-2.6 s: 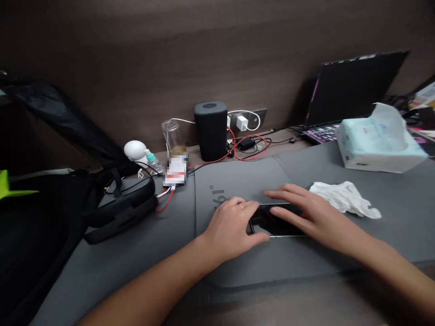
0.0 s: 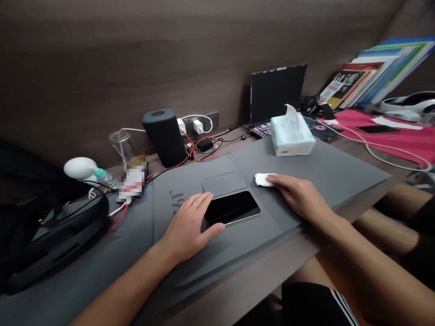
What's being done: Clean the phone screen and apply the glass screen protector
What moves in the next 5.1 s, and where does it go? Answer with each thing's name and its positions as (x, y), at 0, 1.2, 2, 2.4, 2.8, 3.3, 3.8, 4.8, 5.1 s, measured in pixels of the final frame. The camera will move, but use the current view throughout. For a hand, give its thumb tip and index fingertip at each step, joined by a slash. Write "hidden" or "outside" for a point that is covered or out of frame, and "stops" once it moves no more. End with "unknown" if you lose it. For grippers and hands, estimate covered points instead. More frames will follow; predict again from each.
crumpled white tissue: (265, 180) (239, 198) (240, 199) (223, 219) (242, 199) (222, 217) (236, 200) (250, 198) (229, 205)
left hand: (221, 223)/(214, 196) (211, 226)/(214, 194) (206, 221)/(213, 189) (209, 222)/(213, 193) (210, 217)/(215, 192) (217, 230)/(215, 190) (222, 231)/(212, 189) stops
right hand: (277, 185)/(264, 181) (227, 220)/(225, 200) (233, 226)/(228, 199) (227, 260)/(214, 220) (241, 227)/(232, 201) (226, 250)/(214, 222) (235, 225)/(225, 203) (259, 206)/(240, 201) (239, 218)/(217, 211)

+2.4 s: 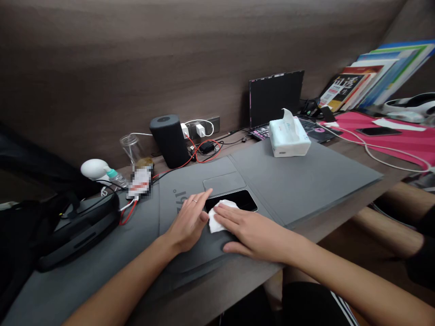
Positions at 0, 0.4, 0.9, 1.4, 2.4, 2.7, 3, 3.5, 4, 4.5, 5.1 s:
crumpled white tissue: (222, 216) (240, 197) (221, 213) (234, 198) (247, 196) (227, 202) (238, 183) (253, 167) stops
clear glass screen protector: (224, 183) (224, 183) (224, 183) (224, 183) (224, 183) (224, 183) (224, 183) (221, 183) (218, 189) (223, 203) (222, 203)
left hand: (208, 214)/(213, 190) (208, 210)/(214, 189) (216, 225)/(214, 188) (220, 225)/(212, 187) (222, 226)/(214, 189) (222, 224)/(213, 189) (219, 216)/(212, 188) (217, 213)/(213, 189) (203, 197)/(203, 185) (216, 219)/(216, 201) (215, 220)/(215, 201)
right hand: (224, 250)/(213, 215) (238, 221)/(230, 198) (223, 241)/(213, 216) (232, 220)/(224, 200) (255, 203)/(237, 199) (237, 214)/(216, 208) (251, 185)/(230, 179) (228, 186)/(222, 170) (236, 190)/(230, 193) (244, 214)/(229, 205) (243, 213)/(228, 207)

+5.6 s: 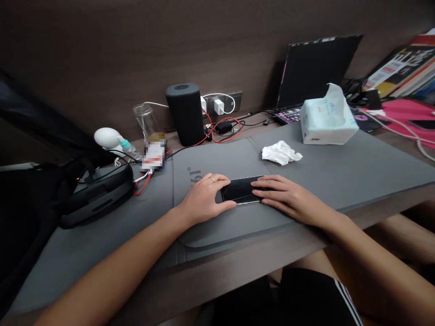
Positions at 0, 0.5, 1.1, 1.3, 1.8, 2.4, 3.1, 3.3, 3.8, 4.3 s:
crumpled white tissue: (281, 153) (281, 153) (281, 153) (281, 153) (281, 153) (281, 153) (281, 153) (281, 153) (272, 154) (261, 184)
right hand: (265, 200)/(250, 192) (270, 208)/(254, 187) (280, 199)/(269, 184) (279, 198)/(269, 185) (278, 197)/(268, 184) (252, 202)/(242, 200) (266, 188)/(254, 192) (281, 187)/(268, 190) (270, 155)/(266, 157) (262, 185)/(259, 191)

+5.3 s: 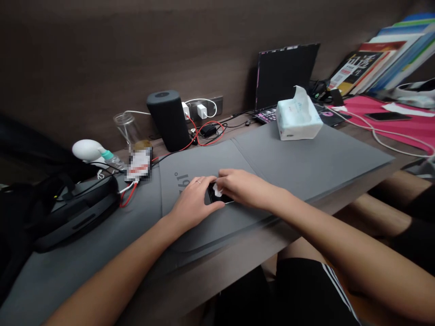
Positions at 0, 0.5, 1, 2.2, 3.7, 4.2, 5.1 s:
crumpled white tissue: (219, 189) (246, 180) (221, 187) (245, 185) (246, 185) (242, 185) (236, 188)
right hand: (222, 190)/(220, 194) (250, 187)/(245, 190) (215, 215)/(211, 201) (239, 212)/(240, 196) (237, 206)/(238, 197) (224, 220)/(226, 192) (224, 233)/(222, 195)

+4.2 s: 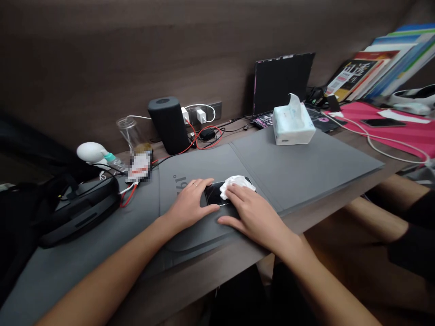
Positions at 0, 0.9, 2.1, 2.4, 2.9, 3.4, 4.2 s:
crumpled white tissue: (236, 187) (230, 190) (235, 191) (232, 182) (244, 189) (222, 188) (221, 185)
left hand: (216, 205)/(215, 182) (217, 204)/(215, 182) (216, 205)/(214, 181) (220, 206)/(215, 181) (211, 195)/(214, 180) (207, 194)/(214, 179) (216, 205)/(212, 175)
right hand: (218, 220)/(222, 194) (218, 233)/(218, 196) (238, 228)/(226, 200) (224, 231)/(222, 188) (238, 219)/(233, 194) (202, 227)/(209, 191) (215, 214)/(210, 191)

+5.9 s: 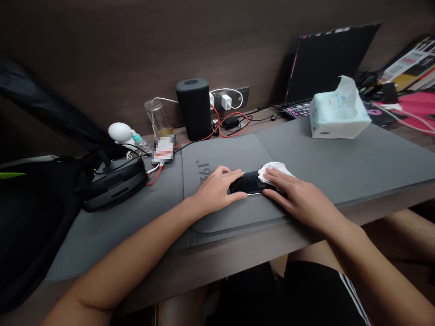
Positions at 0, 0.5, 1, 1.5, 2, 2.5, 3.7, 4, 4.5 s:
crumpled white tissue: (274, 173) (267, 175) (268, 177) (248, 177) (273, 180) (257, 179) (277, 169) (277, 170) (261, 181)
left hand: (246, 195)/(247, 177) (246, 195)/(247, 174) (242, 194)/(240, 172) (240, 193)/(240, 166) (242, 194)/(242, 172) (243, 194)/(243, 173) (242, 194)/(243, 178) (241, 194)/(242, 180) (241, 194)/(240, 168)
right hand: (267, 190)/(259, 175) (260, 195)/(251, 181) (263, 198)/(254, 184) (239, 200)/(231, 186) (267, 201)/(257, 187) (253, 201)/(241, 187) (271, 182)/(259, 173) (272, 182)/(259, 175) (259, 198)/(245, 191)

